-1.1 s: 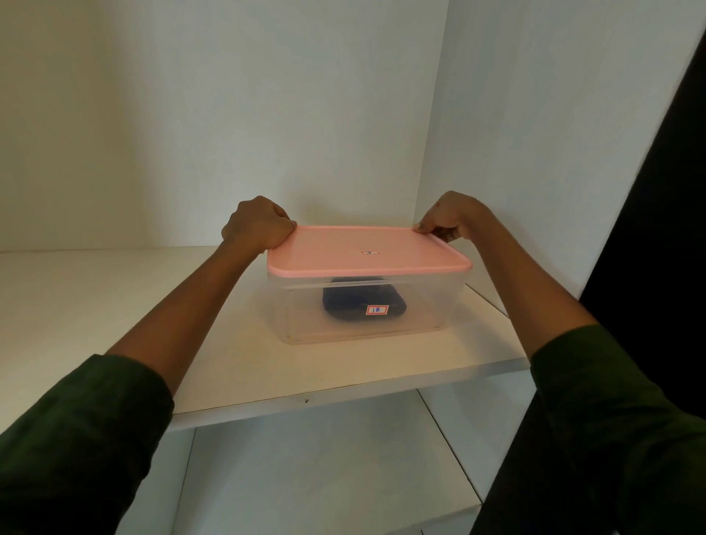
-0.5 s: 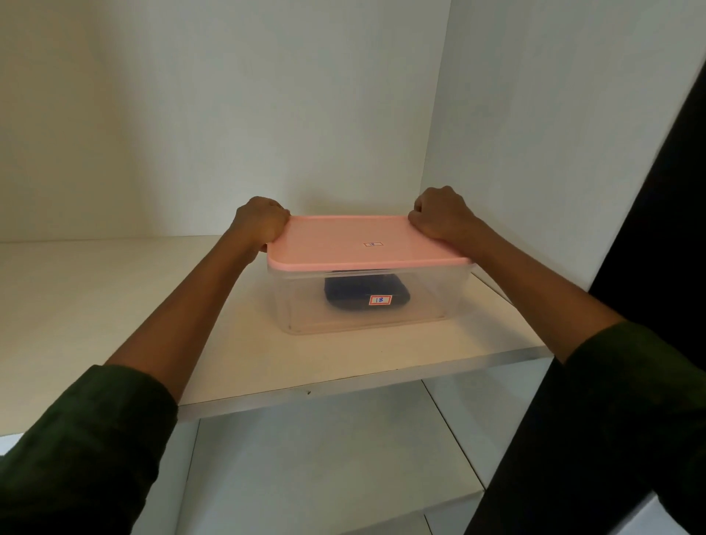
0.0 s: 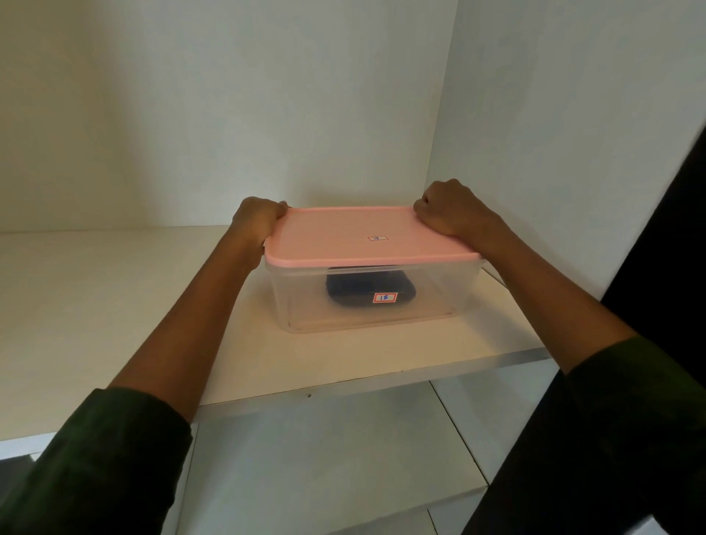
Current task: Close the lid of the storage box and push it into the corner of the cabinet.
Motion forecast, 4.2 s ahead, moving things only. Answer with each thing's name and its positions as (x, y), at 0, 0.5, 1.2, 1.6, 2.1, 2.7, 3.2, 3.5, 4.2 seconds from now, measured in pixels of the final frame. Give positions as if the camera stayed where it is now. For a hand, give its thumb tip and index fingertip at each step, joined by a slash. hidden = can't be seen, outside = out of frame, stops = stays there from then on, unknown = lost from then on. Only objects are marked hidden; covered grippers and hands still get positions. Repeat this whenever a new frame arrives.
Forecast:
clear plastic storage box with pink lid: (373, 266) (373, 265) (370, 266) (376, 265) (383, 269) (434, 273) (456, 260) (446, 250) (453, 248)
left hand: (284, 207)/(288, 211) (356, 221)/(336, 198) (326, 289)/(330, 235) (311, 284)/(320, 250) (283, 243)/(300, 229) (400, 213)/(344, 206) (409, 215)/(379, 198) (401, 207)/(376, 193) (435, 201)/(398, 191)
right hand: (420, 202)/(434, 218) (423, 201)/(430, 230) (428, 222)/(423, 232) (409, 196)/(407, 189) (446, 222)/(475, 230) (522, 211)/(508, 203) (473, 223)/(466, 235) (460, 214)/(456, 227) (454, 204)/(453, 226)

